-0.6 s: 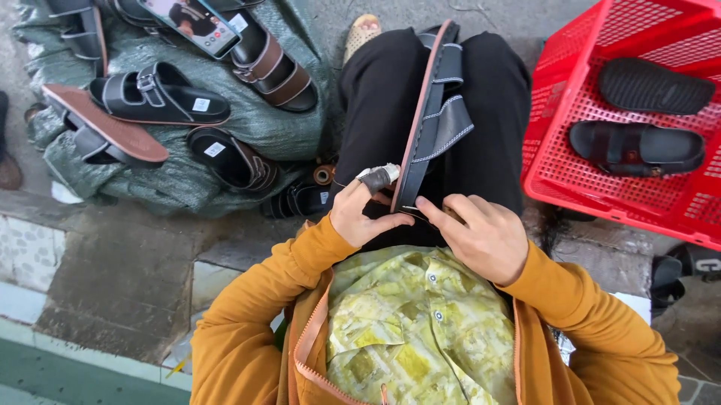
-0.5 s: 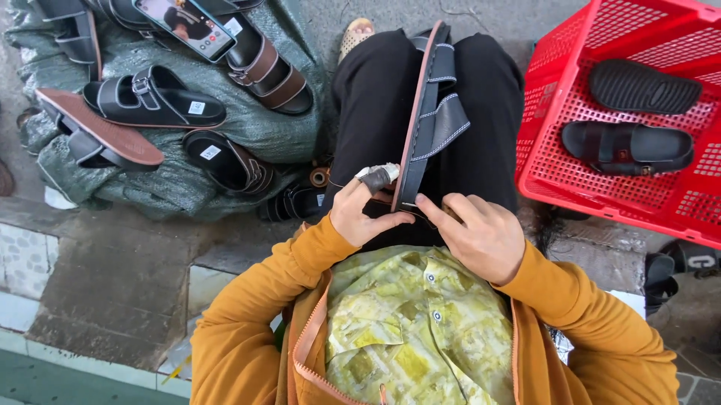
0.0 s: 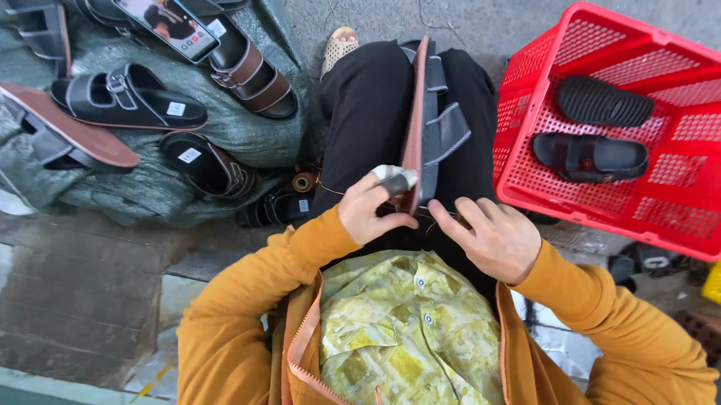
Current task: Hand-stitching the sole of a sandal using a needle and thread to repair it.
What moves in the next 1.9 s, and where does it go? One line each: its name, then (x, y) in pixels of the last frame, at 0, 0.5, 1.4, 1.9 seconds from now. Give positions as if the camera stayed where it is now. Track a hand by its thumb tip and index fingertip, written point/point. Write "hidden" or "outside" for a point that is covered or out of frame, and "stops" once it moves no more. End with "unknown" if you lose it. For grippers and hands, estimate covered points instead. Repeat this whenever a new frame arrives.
black sandal with reddish-brown sole: (430, 126) (432, 131) (418, 137) (403, 144)
stitching awl needle: (455, 216) hidden hidden (453, 238)
brown stitching thread: (330, 189) (331, 197) (316, 211) (324, 197)
left hand: (424, 219)/(417, 178) (420, 235)/(408, 225) (410, 229)/(410, 222) (409, 238)/(413, 239)
right hand: (464, 219)/(434, 202) (447, 218)/(455, 209) (460, 228)/(440, 207) (436, 253)/(449, 203)

